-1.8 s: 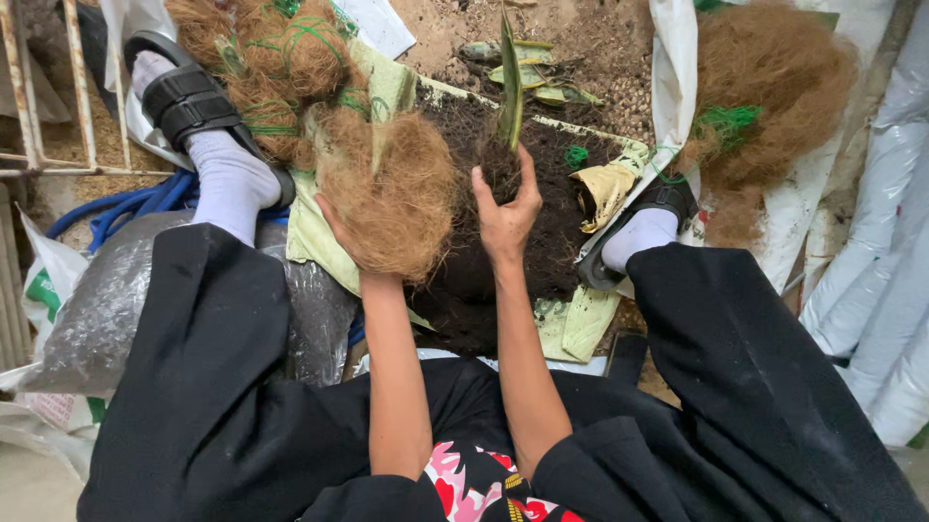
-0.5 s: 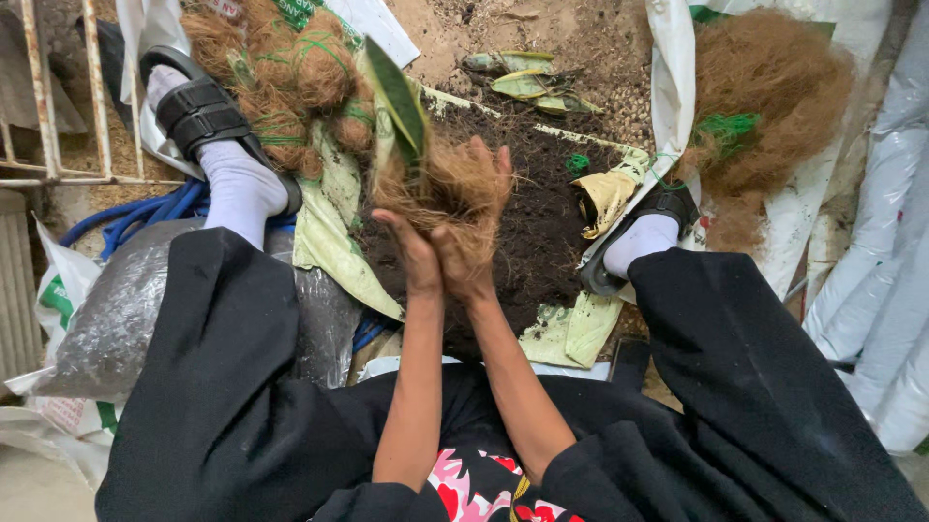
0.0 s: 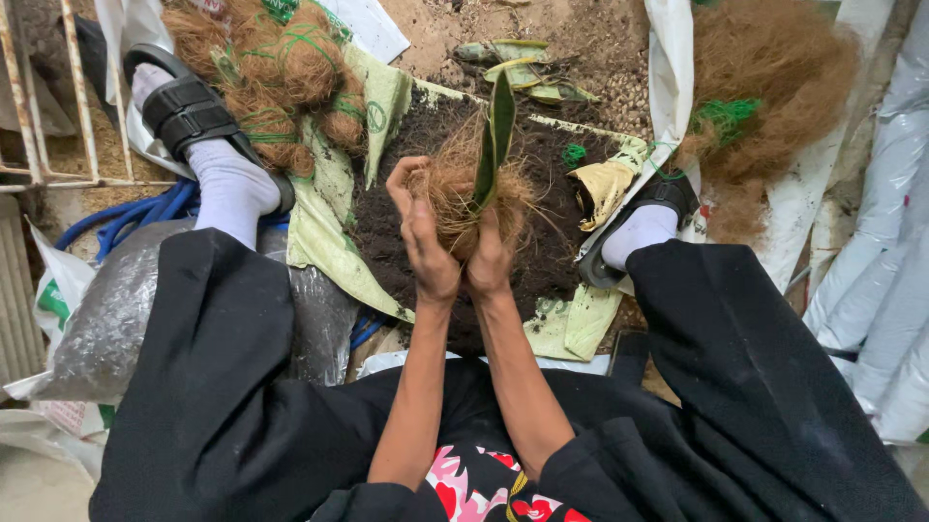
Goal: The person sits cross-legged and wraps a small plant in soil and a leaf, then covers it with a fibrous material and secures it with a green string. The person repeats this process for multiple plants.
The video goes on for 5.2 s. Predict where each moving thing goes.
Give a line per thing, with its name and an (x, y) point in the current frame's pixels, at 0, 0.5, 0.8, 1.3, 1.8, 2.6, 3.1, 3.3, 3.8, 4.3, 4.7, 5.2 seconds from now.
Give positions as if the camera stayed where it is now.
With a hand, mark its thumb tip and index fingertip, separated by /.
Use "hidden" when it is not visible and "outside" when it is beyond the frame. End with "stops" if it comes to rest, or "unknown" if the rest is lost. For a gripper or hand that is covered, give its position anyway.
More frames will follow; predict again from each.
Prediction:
long-leaved snake plant with soil ball: (493, 145) (537, 131) (450, 160) (430, 186) (335, 178) (427, 174) (399, 188) (453, 167) (430, 170) (438, 125) (413, 119) (424, 137)
clump of brown coconut fiber: (467, 188) (501, 177) (482, 193) (466, 195) (420, 198) (451, 202) (435, 193) (464, 192) (442, 190) (448, 176) (446, 191) (473, 217)
green string: (573, 152) (573, 152) (573, 152) (573, 152) (573, 152) (573, 152) (573, 152) (573, 152) (573, 152) (573, 152) (565, 162) (506, 170)
left hand: (425, 210)/(446, 186) (482, 268)/(457, 227) (504, 250)/(430, 177) (493, 236)/(464, 196) (412, 196)/(394, 169) (478, 201)/(463, 164) (469, 176)/(431, 157) (505, 187)/(486, 161) (480, 159)/(468, 150) (471, 155)/(459, 145) (455, 154)/(444, 151) (471, 176)/(479, 151)
right hand: (484, 205)/(466, 191) (525, 183)/(504, 170) (497, 198)/(468, 171) (495, 191)/(479, 151) (460, 212)/(465, 167) (493, 174)/(442, 177) (493, 175)/(473, 169) (504, 160)/(475, 162) (502, 169)/(485, 149) (530, 138)/(494, 139) (568, 155)/(583, 150) (517, 162)/(524, 153)

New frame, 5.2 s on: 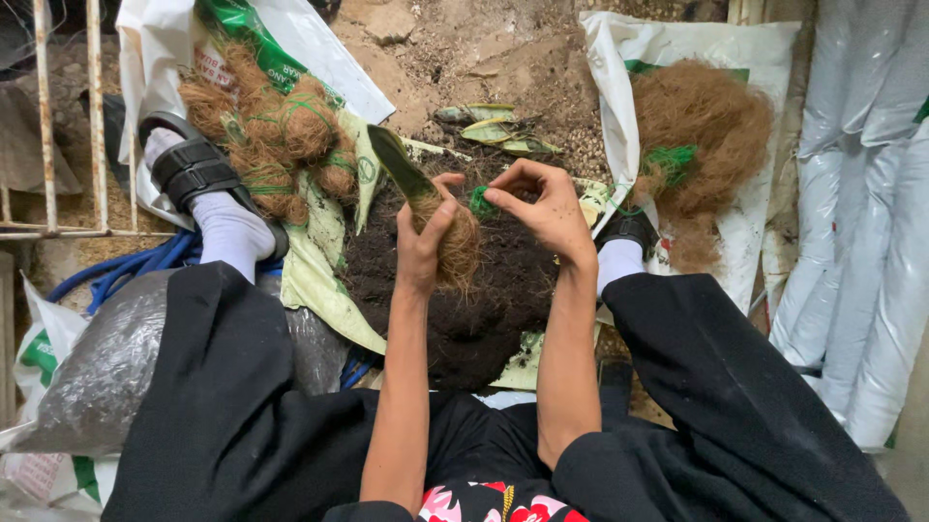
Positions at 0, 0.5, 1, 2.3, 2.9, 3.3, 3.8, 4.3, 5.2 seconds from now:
long-leaved snake plant with soil ball: (409, 177) (426, 201) (387, 177) (285, 195) (330, 179) (345, 159) (346, 147) (285, 183) (337, 154)
clump of brown coconut fiber: (454, 244) (445, 256) (417, 245) (367, 240) (400, 250) (397, 222) (411, 228) (385, 201) (400, 255)
green string: (480, 202) (471, 215) (471, 203) (537, 207) (485, 196) (447, 188) (442, 198) (367, 186) (421, 226)
left hand: (451, 208)/(456, 189) (463, 226)/(449, 217) (426, 210)/(414, 200) (342, 208)/(339, 198) (381, 213)/(386, 199) (364, 192)/(356, 175) (369, 194)/(384, 169) (329, 191)/(332, 162) (361, 201)/(375, 180)
right hand: (489, 196)/(494, 189) (481, 202)/(484, 197) (606, 156)/(600, 152) (747, 193)/(752, 185) (451, 231)/(449, 192) (477, 195)/(466, 199) (448, 186)/(444, 194) (417, 256)/(411, 246) (495, 169)/(493, 173)

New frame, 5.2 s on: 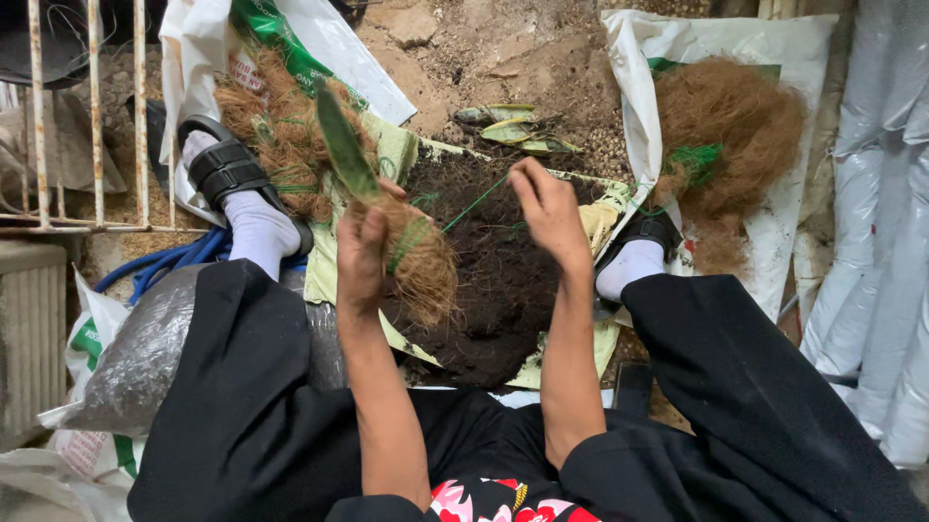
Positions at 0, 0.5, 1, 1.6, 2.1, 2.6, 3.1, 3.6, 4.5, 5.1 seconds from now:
long-leaved snake plant with soil ball: (353, 162) (321, 206) (381, 220) (382, 214) (328, 210) (326, 201) (251, 89) (235, 70) stops
clump of brown coconut fiber: (415, 261) (422, 189) (468, 210) (480, 265) (425, 202) (374, 245) (275, 146) (260, 141) (276, 134) (276, 134)
green string: (436, 232) (408, 189) (462, 207) (476, 249) (418, 198) (382, 245) (272, 136) (253, 134) (273, 126) (273, 126)
left hand: (375, 209)/(390, 187) (359, 204)/(396, 169) (443, 223)/(409, 205) (448, 249)/(422, 216) (397, 210)/(357, 185) (357, 240)/(325, 204) (284, 240)/(277, 232) (281, 233)/(279, 225) (424, 192)/(421, 180) (448, 160)/(442, 151)
right hand: (510, 173)/(508, 177) (442, 265)/(438, 257) (523, 170)/(522, 181) (517, 169)/(515, 171) (432, 245)/(430, 244) (397, 269)/(386, 226) (274, 167)/(297, 134) (270, 181)/(261, 126) (511, 139)/(513, 130) (528, 146)/(536, 122)

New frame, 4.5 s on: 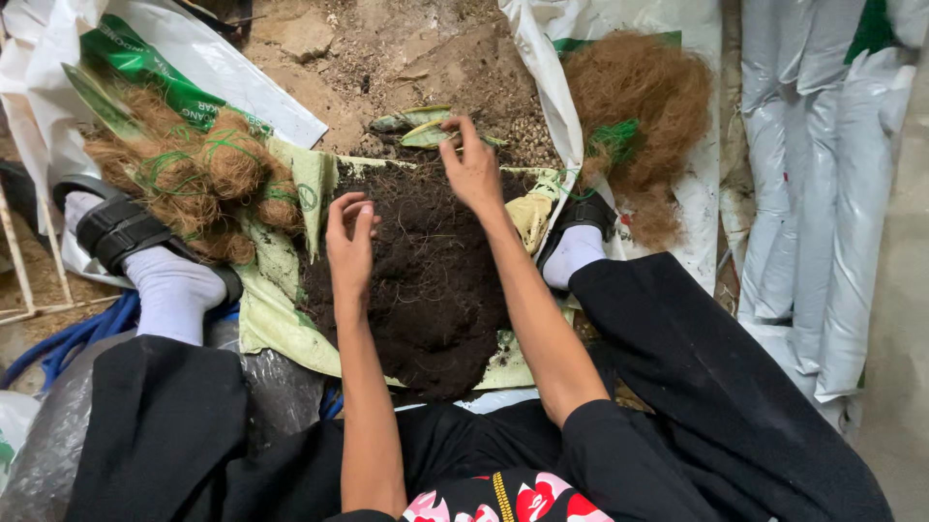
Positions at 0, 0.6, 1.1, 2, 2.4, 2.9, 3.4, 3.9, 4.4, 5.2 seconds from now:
small snake plant cutting: (427, 135) (427, 135) (459, 108) (379, 182) (371, 192) (403, 199) (368, 194) (375, 197) (376, 207) (354, 220)
left hand: (366, 207)/(362, 196) (387, 172)/(380, 164) (396, 182)/(390, 174) (372, 207)/(384, 198) (387, 218)/(384, 199) (404, 227)/(405, 210) (365, 220)/(385, 213) (389, 219)/(393, 213) (384, 218)/(414, 205) (339, 235)/(387, 241)
right hand: (445, 144)/(447, 135) (467, 147)/(470, 123) (485, 107)/(484, 99) (420, 208)/(432, 177) (403, 275)/(400, 248) (422, 244)/(427, 209) (437, 240)/(447, 216) (444, 265)/(448, 251) (430, 242)/(427, 211) (423, 310)/(426, 292)

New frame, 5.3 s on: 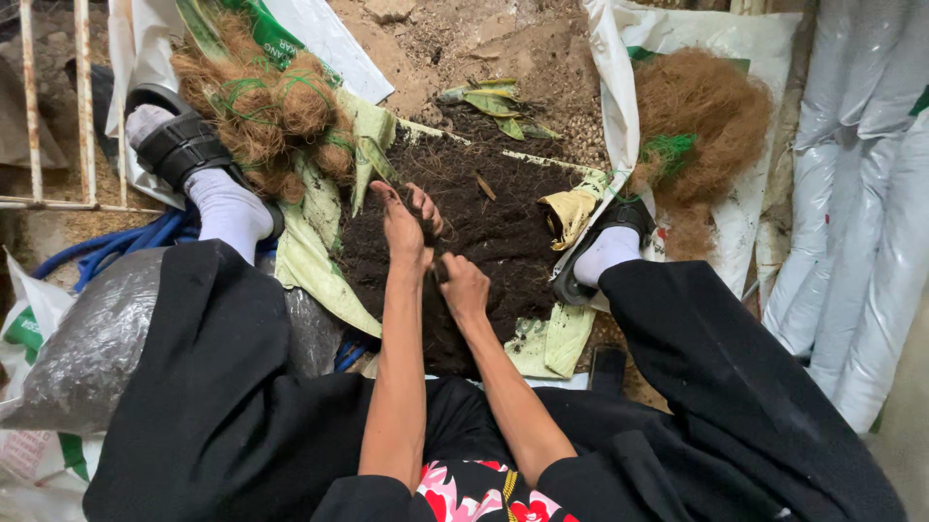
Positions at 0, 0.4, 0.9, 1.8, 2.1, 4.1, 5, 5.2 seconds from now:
small snake plant cutting: (385, 171) (401, 164) (408, 171) hidden hidden hidden hidden hidden
left hand: (371, 185)/(416, 202) (387, 183)/(438, 177) (454, 202)/(451, 186) (417, 206)/(433, 190) (425, 212)/(424, 191) (446, 227)/(448, 214) (447, 230)/(426, 218) (439, 232)/(452, 220)
right hand: (441, 268)/(448, 257) (490, 193)/(480, 183) (463, 227)/(492, 197) (509, 222)/(506, 229) unknown

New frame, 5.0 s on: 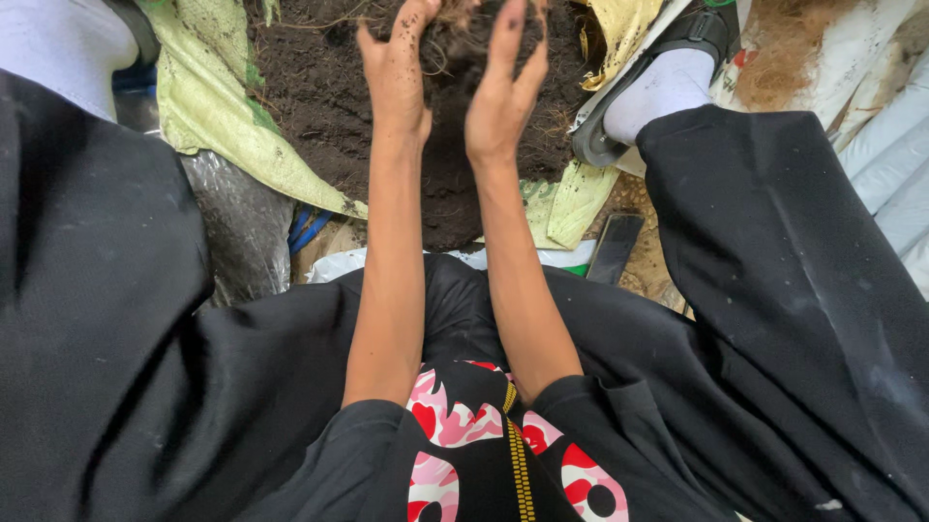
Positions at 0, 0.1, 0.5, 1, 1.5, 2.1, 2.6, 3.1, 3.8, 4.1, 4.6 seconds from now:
left hand: (415, 11)/(385, 4) (400, 9)/outside (432, 13)/outside (426, 8)/(402, 2) (488, 43)/(483, 45) (404, 32)/(387, 1) (380, 18)/outside (458, 20)/(459, 22) (434, 31)/outside (478, 40)/(482, 30) (481, 25)/(480, 63)
right hand: (510, 31)/(507, 8) (463, 31)/(460, 9) (466, 21)/outside (485, 16)/outside (529, 32)/outside (423, 128)/(434, 106) (468, 62)/(465, 77) (605, 5)/(540, 29) (578, 42)/outside (517, 26)/outside (510, 38)/outside

